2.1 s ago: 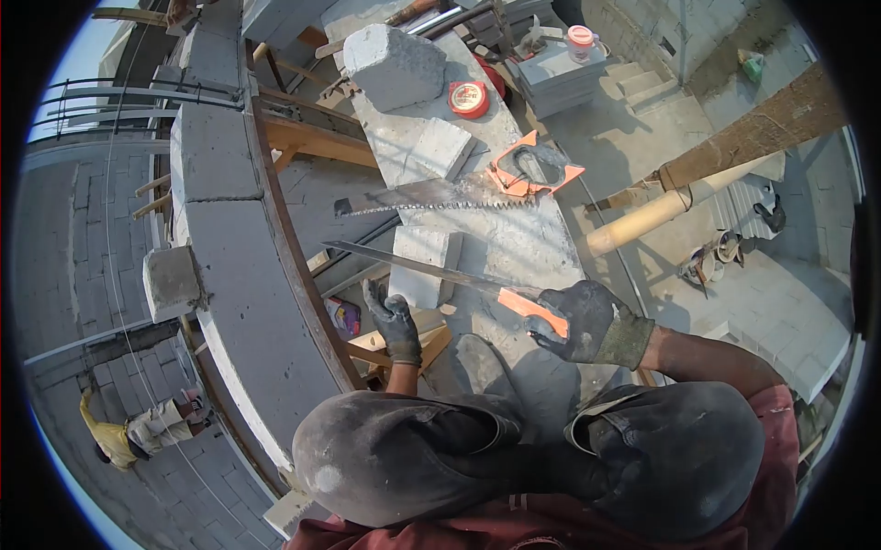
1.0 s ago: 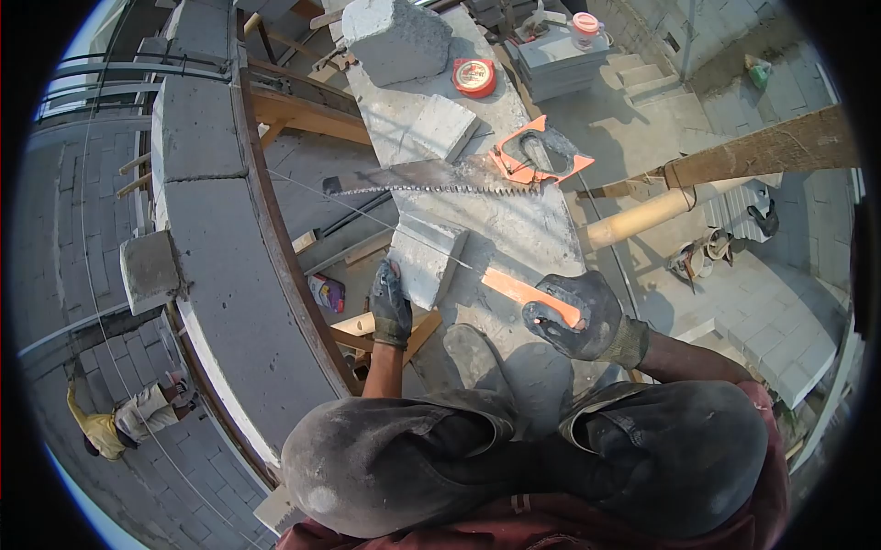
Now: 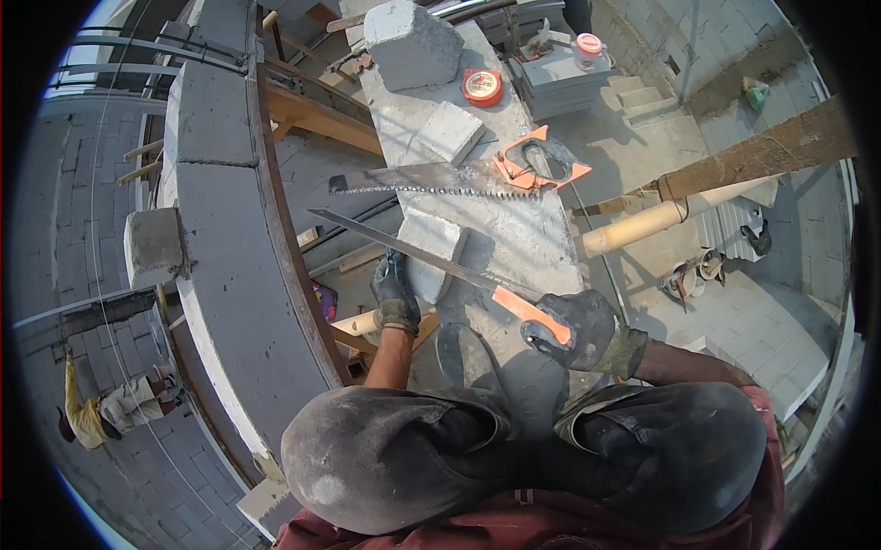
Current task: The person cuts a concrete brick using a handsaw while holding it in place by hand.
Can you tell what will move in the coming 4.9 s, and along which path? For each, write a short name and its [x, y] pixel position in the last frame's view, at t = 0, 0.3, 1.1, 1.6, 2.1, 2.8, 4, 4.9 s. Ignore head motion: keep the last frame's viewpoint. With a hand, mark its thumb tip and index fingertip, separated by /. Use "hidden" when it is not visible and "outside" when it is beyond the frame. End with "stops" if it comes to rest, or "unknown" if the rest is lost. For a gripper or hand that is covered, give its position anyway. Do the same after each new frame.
handsaw with orange handle: [458, 271] [461, 270] [466, 262] [491, 269] [483, 262] [459, 251] [461, 270] [446, 257]
left hand: [391, 250]/[399, 245] [394, 249]/[402, 247] [396, 253]/[400, 251] [395, 253]/[399, 252] [399, 256]/[396, 252] [383, 265]/[396, 257] [386, 249]/[404, 250] [378, 252]/[397, 252]
right hand: [531, 334]/[538, 320] [528, 329]/[538, 314] [539, 320]/[545, 297] [576, 324]/[579, 306] [554, 311]/[565, 290] [542, 309]/[547, 308] [546, 323]/[551, 311] [524, 300]/[537, 296]

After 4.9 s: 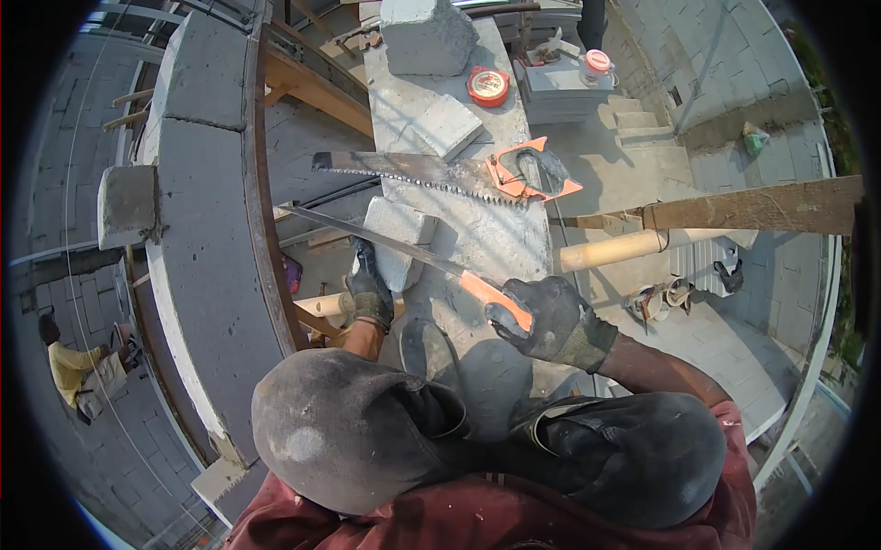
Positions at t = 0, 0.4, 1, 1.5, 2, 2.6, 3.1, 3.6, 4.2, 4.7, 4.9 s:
handsaw with orange handle: [427, 257] [454, 266] [448, 257] [450, 262] [468, 271] [437, 258] [439, 263] [442, 257] [460, 266] [468, 265] [460, 261]
left hand: [356, 239]/[373, 240] [359, 242]/[377, 239] [354, 243]/[376, 239] [362, 240]/[375, 245] [367, 242]/[380, 244] [372, 240]/[375, 242] [373, 247]/[387, 250] [430, 281]/[362, 236] [429, 272]/[377, 241] stops
right hand: [500, 311]/[513, 308] [533, 338]/[533, 318] [516, 317]/[514, 292] [535, 329]/[530, 306] [552, 339]/[562, 330] [513, 329]/[523, 320] [525, 331]/[528, 321] [525, 321]/[533, 312] [548, 331]/[553, 318] [556, 331]/[558, 316] [541, 313]/[546, 302]

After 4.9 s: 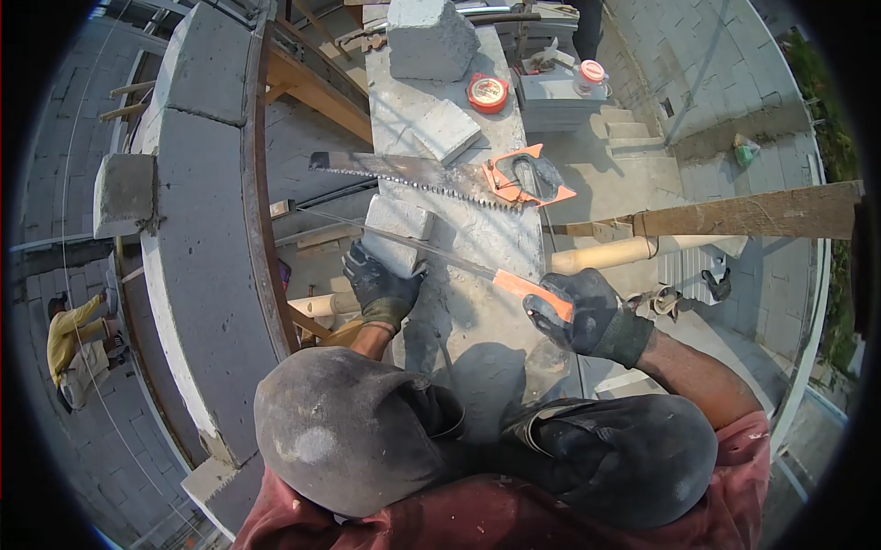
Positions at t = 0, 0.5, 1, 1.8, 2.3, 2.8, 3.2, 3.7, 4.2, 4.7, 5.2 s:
handsaw with orange handle: [458, 261] [421, 249] [440, 250] [453, 260] [450, 244] [408, 252] [439, 245] [428, 250] [367, 287] [305, 290] [300, 290]
small grey concrete brick: [396, 235] [395, 234] [396, 232] [405, 238] [406, 217] [391, 221] [400, 246] [393, 237] [374, 273] [314, 304] [313, 310]
left hand: [425, 267]/[367, 242] [419, 262]/[363, 236] [425, 267]/[360, 237] [420, 272]/[366, 239] [423, 259]/[371, 220] [387, 252]/[355, 220] [376, 248]/[381, 237] [381, 248]/[376, 245] [392, 296]/[393, 291] [375, 291]/[378, 298] [383, 307]/[395, 305]
right hand: [536, 312]/[542, 301] [491, 304]/[503, 286] [505, 305]/[515, 292] [509, 330]/[513, 300] [530, 357]/[519, 292] [526, 350]/[523, 312] [535, 334]/[536, 330] [525, 310]/[531, 304] [439, 359]/[459, 352] [327, 337]/[361, 316] [304, 285]/[340, 274]

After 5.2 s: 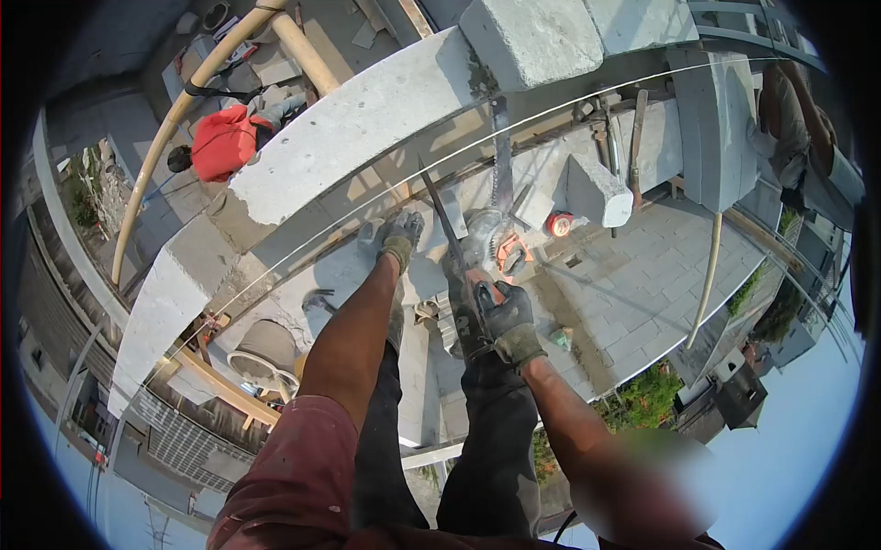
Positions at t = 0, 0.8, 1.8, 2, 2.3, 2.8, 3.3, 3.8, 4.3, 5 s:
handsaw with orange handle: [454, 243] [419, 247] [423, 257] [426, 268] [425, 252] [428, 262] [427, 269] [426, 254] [426, 268] [421, 266]
small grey concrete brick: [424, 225] [409, 229] [397, 227] [397, 227] [397, 227] [397, 227] [397, 227] [397, 227] [397, 227] [407, 229]
left hand: [413, 222]/[411, 220] [399, 230]/[394, 227] [429, 314]/[438, 308] [441, 335]/[474, 318] [444, 309]/[460, 303] [458, 331]/[475, 320] [460, 343]/[477, 331] [458, 331]/[473, 319] [429, 313]/[407, 305] [410, 253]/[394, 208]
right hand: [481, 283]/[487, 290] [443, 296]/[452, 306] [437, 301]/[450, 306] [433, 328]/[449, 332] [429, 300]/[442, 306] [443, 314]/[451, 320] [441, 327]/[447, 336] [440, 317]/[448, 322] [441, 323]/[450, 329] [430, 318]/[443, 319]

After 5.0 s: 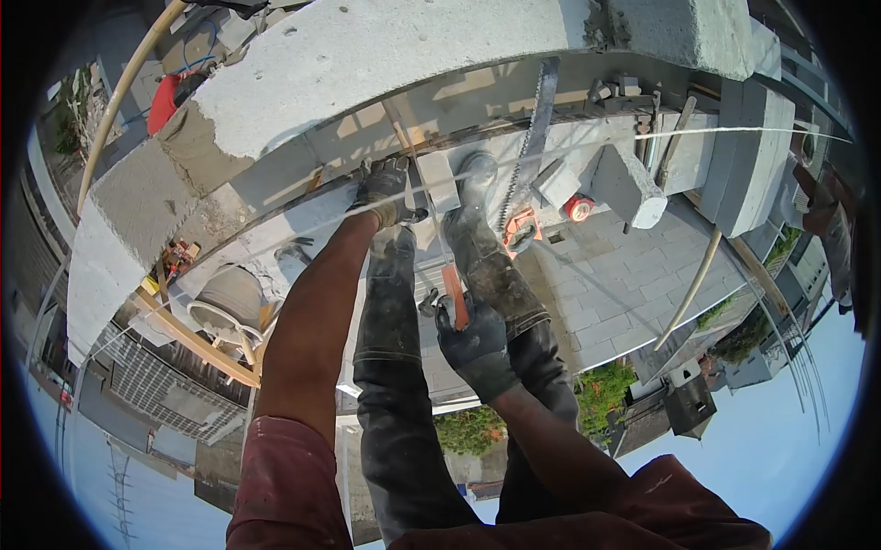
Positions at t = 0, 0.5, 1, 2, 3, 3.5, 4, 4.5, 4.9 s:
handsaw with orange handle: [439, 236] [432, 231] [434, 265] [433, 260] [443, 225] [425, 212] [435, 241] [417, 201] [421, 205]
small grey concrete brick: [425, 186] [405, 194] [405, 194] [405, 194] [421, 183] [405, 173] stops
left hand: [415, 212]/[405, 154] [412, 227]/[385, 216] [443, 339]/[476, 335] [431, 303]/[430, 291] [422, 210]/[400, 164] [398, 197]/[386, 157] [404, 199]/[391, 155] [400, 183]/[389, 155] [403, 193]/[386, 155]
right hand: [443, 305]/[457, 308] [439, 294]/[451, 303] [443, 341]/[451, 346] [430, 329]/[443, 335] [460, 285]/[473, 282] [448, 271]/[457, 258] [466, 297]/[474, 298] [439, 253]/[453, 255] [440, 247]/[456, 250]

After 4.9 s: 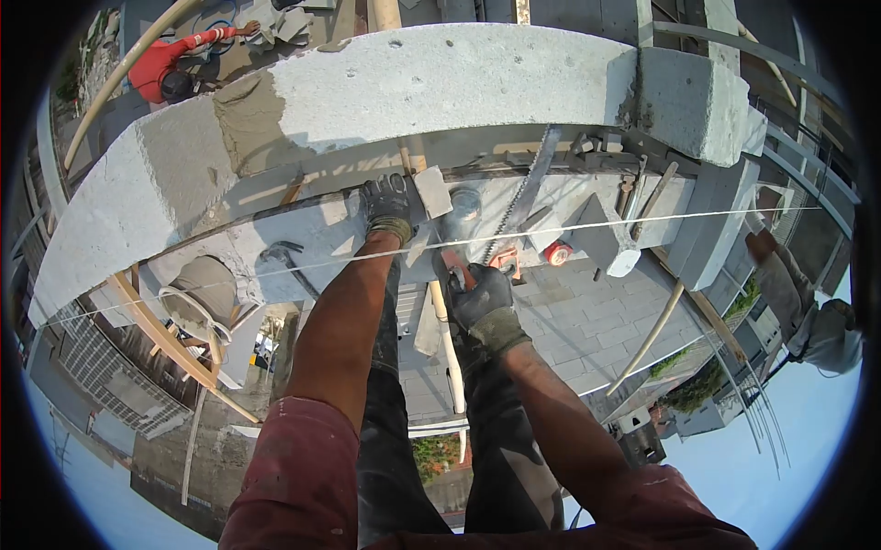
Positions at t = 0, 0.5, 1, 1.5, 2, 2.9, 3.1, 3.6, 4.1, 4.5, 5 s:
handsaw with orange handle: [438, 231] [434, 233] [441, 233] [445, 241] [449, 243] [456, 232] [473, 278] [481, 283] [475, 268] [457, 237] [457, 221]
small grey concrete brick: [421, 195] [421, 194] [423, 193] [424, 188] [428, 187] [434, 184] stops
right hand: [451, 272]/[462, 276] [449, 279]/[458, 276] [452, 278]/[461, 282] [465, 295]/[474, 301] [474, 296]/[478, 299] [471, 277]/[478, 274] [498, 334]/[496, 340] [497, 348]/[500, 338] [492, 323]/[497, 321] [468, 282]/[477, 285] [465, 246]/[468, 261]

